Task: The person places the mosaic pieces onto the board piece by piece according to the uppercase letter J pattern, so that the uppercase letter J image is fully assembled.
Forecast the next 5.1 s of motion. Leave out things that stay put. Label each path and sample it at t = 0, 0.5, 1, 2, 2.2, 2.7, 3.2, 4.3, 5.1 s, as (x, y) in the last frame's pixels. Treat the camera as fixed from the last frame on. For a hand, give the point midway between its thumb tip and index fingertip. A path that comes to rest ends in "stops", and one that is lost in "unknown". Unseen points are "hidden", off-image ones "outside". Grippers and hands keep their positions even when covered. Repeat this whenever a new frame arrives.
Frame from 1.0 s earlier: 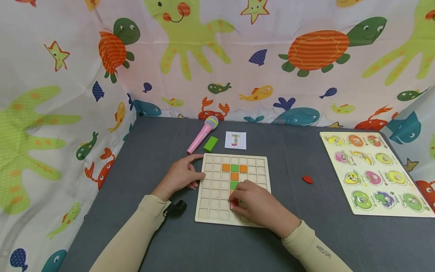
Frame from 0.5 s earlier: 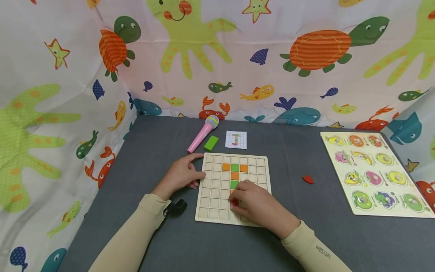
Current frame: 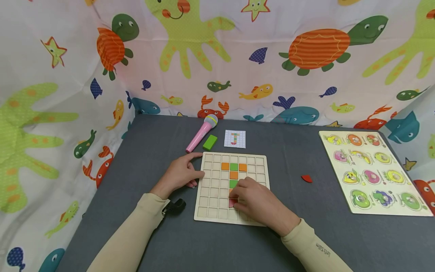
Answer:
red leaf-shaped mosaic piece: (307, 178) (307, 178) (307, 178) (307, 179) (308, 180) (295, 179) (253, 182) (223, 202) (223, 202)
right hand: (234, 203) (238, 198) (271, 187) (305, 180) (307, 181) (296, 180) (255, 184) (226, 202) (226, 202)

